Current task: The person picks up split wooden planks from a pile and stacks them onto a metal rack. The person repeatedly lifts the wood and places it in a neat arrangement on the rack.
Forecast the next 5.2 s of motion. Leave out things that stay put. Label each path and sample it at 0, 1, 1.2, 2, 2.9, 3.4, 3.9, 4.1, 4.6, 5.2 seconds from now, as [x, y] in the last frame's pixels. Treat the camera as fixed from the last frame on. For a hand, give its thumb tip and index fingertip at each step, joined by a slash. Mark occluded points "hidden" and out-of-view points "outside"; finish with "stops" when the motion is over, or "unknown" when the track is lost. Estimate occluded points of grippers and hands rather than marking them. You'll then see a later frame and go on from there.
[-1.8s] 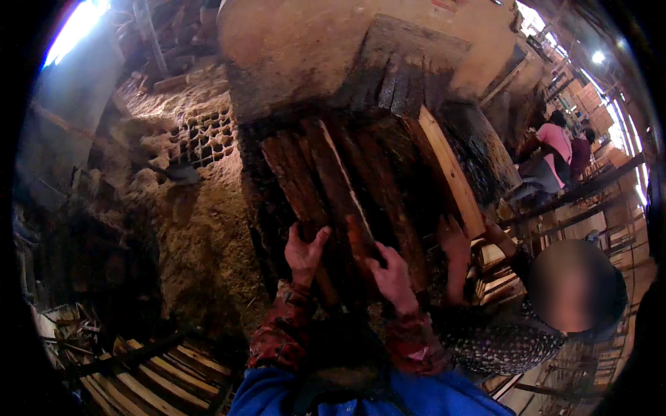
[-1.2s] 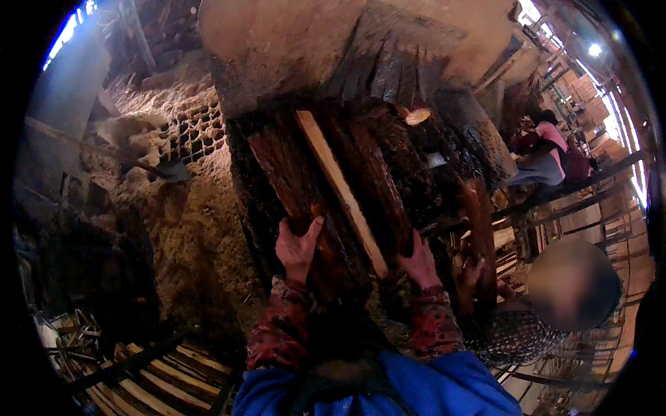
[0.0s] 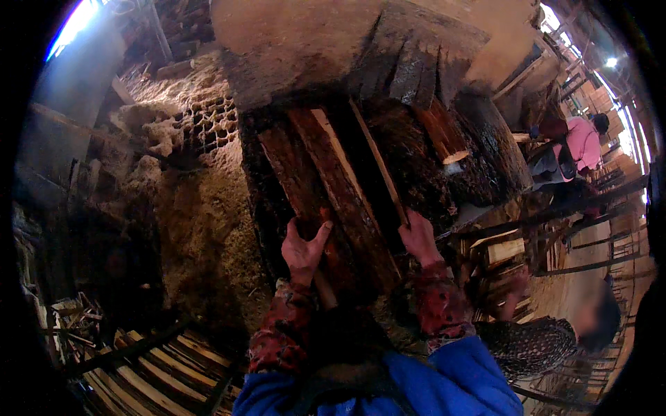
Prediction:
bark slab with a pale edge: hidden [390, 172] [394, 176] [374, 187] [371, 191] [416, 206] stops
wide reddish bark slab with a yellow tip: hidden hidden hidden hidden hidden hidden hidden hidden [394, 192] [394, 176]
left hand: [310, 228]/[305, 215] [287, 222]/[310, 214] [309, 228]/[301, 211] [277, 220]/[294, 208] [271, 221]/[302, 215] [265, 213]/[289, 208] [265, 208]/[288, 201] [274, 211]/[296, 204] [279, 232]/[309, 226] [290, 227]/[306, 216]
right hand: [401, 224]/[407, 210] [396, 221]/[404, 200] [398, 220]/[403, 195] [395, 254]/[394, 239] [373, 233]/[375, 218] [334, 248]/[360, 223] [336, 248]/[361, 223] [342, 250]/[367, 226] [358, 267]/[377, 244] [401, 212]/[412, 187]

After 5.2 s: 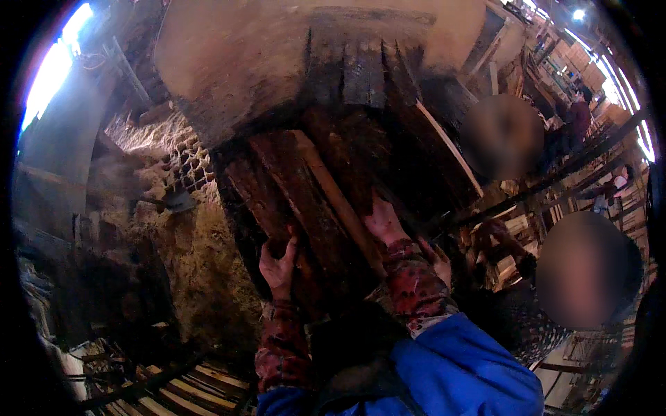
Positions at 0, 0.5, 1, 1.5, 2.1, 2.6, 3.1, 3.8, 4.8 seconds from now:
wide reddish bark slab with a yellow tip: [352, 182] [333, 182] [304, 217] [298, 216] stops
narrow dark bark slab: hidden hidden [375, 195] [377, 199] [348, 212] [343, 210] [335, 205] hidden hidden
dark wood slab: hidden hidden hidden hidden hidden hidden [363, 189] [361, 190] [346, 213]
left hand: [262, 248]/[278, 235] [264, 243]/[287, 233] [285, 249]/[268, 239] [281, 250]/[269, 237] [279, 250]/[269, 239] [265, 247]/[283, 238] [264, 250]/[285, 238] [263, 253]/[266, 241] [273, 246]/[286, 244]
right hand: [365, 216]/[373, 190] [358, 226]/[367, 194] [343, 265]/[345, 243] [402, 246]/[413, 225] [377, 270]/[386, 243] [350, 278]/[359, 245] [340, 285]/[348, 250] [378, 223]/[385, 195] [359, 268]/[367, 236]

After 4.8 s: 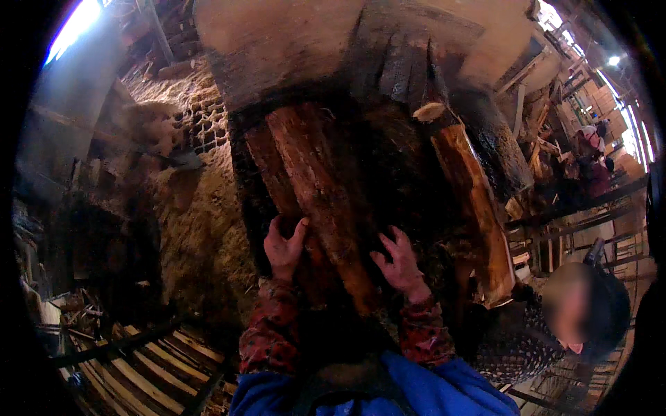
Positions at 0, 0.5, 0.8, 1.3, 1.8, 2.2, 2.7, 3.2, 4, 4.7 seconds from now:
bark slab with an orange split face: hidden hidden hidden hidden hidden hidden [499, 159] [499, 159] [383, 171] [347, 183]
left hand: [283, 221]/[298, 222] [272, 221]/[295, 212] [263, 220]/[264, 207] [254, 221]/[268, 209] [265, 217]/[278, 205] [267, 218]/[286, 210] [261, 222]/[284, 215] [288, 223]/[283, 212] [297, 223]/[279, 211] [269, 229]/[272, 217]
right hand: [371, 260]/[384, 230] [350, 265]/[366, 236] [344, 264]/[362, 235] [332, 262]/[348, 230] [337, 261]/[355, 231] [342, 263]/[360, 233] [338, 266]/[347, 236] [366, 242]/[380, 215] [387, 204]/[402, 177] [361, 246]/[373, 219]

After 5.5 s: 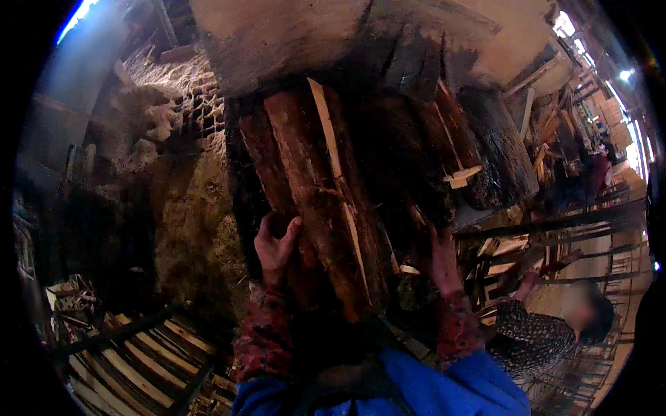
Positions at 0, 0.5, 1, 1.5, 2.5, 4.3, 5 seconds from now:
bundle of bark-covered wood slabs: [317, 203] [317, 203] [317, 203] [317, 203] [318, 235] [271, 361] [299, 391]
wide reddish bark slab with a yellow tip: [315, 200] [315, 200] [315, 200] [315, 200] [312, 233] [272, 356] [300, 387]
bark slab with an orange split face: [343, 189] [343, 189] [343, 189] [343, 189] [336, 211] [296, 312] [295, 355]
narrow dark bark slab: [406, 198] [375, 188] [365, 188] [366, 184] [348, 192] hidden hidden
dark reddish bark slab: hidden hidden [394, 148] [397, 151] [363, 186] hidden hidden
left hand: [256, 227]/[271, 213] [262, 225]/[266, 212] [266, 222]/[269, 209] [293, 217]/[282, 203] [263, 260]/[295, 253] [277, 356]/[286, 335] [304, 385]/[310, 367]
right hand: [422, 255]/[435, 228] [381, 237]/[390, 217] [366, 227]/[378, 207] [391, 191]/[405, 165] [361, 233]/[374, 206] [328, 306]/[326, 270] [315, 328]/[309, 308]

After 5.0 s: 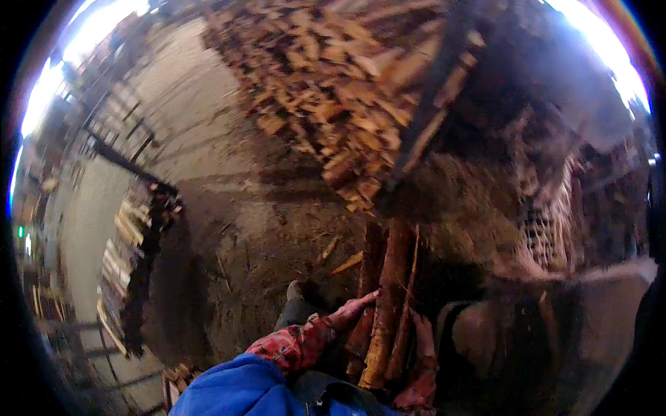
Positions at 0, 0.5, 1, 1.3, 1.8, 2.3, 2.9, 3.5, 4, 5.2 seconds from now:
bundle of bark-covered wood slabs: [391, 296] [305, 278] [216, 239] [178, 227] [140, 239] [109, 272] [93, 281] [92, 288] [88, 314] [100, 323]
wide reddish bark slab with a yellow tip: [391, 296] [301, 279] [210, 239] [171, 227] [132, 239] [103, 273] [88, 282] [87, 288] [84, 312] [87, 323]
bark slab with an orange split face: [409, 296] [319, 268] [219, 221] [177, 208] [135, 222] [103, 257] [89, 270] [88, 277] [84, 303] [89, 317]
left hand: [377, 294]/[381, 302] [285, 281]/[308, 288] [192, 249]/[214, 251] [161, 236]/[181, 236] [125, 249]/[140, 244] [102, 282]/[112, 276] [91, 291]/[99, 286] [86, 295]/[94, 293] [77, 315]/[84, 317] [117, 340]/[116, 344]
right hand: [411, 316]/[421, 313] [339, 290]/[341, 290] [247, 229]/[270, 230] [202, 211]/[219, 214] [153, 216]/[169, 212] [109, 255]/[127, 245] [89, 265]/[100, 262] [91, 275]/[104, 269] [92, 307]/[101, 306] [114, 316]/[118, 310]

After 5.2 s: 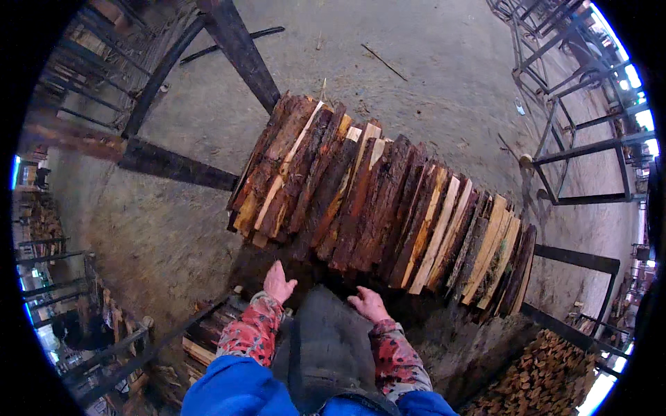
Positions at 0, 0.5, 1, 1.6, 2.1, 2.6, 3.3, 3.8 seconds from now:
left hand: [295, 282]/[278, 261] [315, 315]/[301, 305] [363, 291]/[355, 281] [424, 342]/[421, 332] [429, 401]/[431, 393] [422, 414]/[423, 408] [437, 415]/[438, 411] outside
right hand: [350, 297]/[359, 286] [413, 346]/[418, 343] [361, 371]/[359, 371] [383, 383]/[376, 381] [367, 379]/[361, 374] [362, 375]/[356, 370] outside/[365, 415] outside

